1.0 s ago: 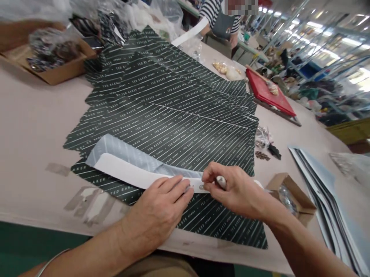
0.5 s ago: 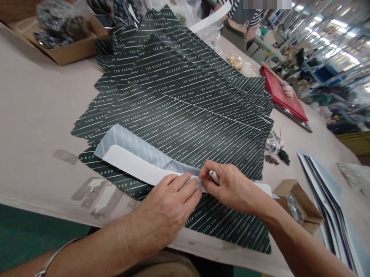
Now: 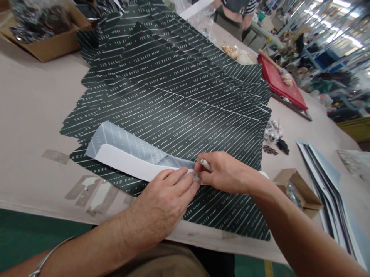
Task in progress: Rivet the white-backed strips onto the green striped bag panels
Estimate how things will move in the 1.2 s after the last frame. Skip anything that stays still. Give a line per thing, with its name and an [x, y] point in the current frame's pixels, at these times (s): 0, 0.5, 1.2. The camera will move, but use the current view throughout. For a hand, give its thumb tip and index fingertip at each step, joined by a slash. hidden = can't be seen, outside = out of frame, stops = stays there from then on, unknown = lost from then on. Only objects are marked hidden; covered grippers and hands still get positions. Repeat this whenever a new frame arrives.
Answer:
white-handled metal-tipped tool: [206, 165] [215, 166] [222, 175]
right hand: [207, 175]/[199, 177] [208, 171]/[203, 175] [259, 147]/[248, 156]

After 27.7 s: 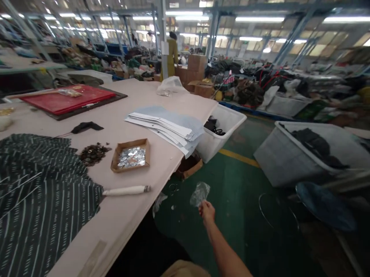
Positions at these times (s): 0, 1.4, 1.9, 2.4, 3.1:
small clear plastic bag: [200, 194] [166, 195] hidden hidden hidden

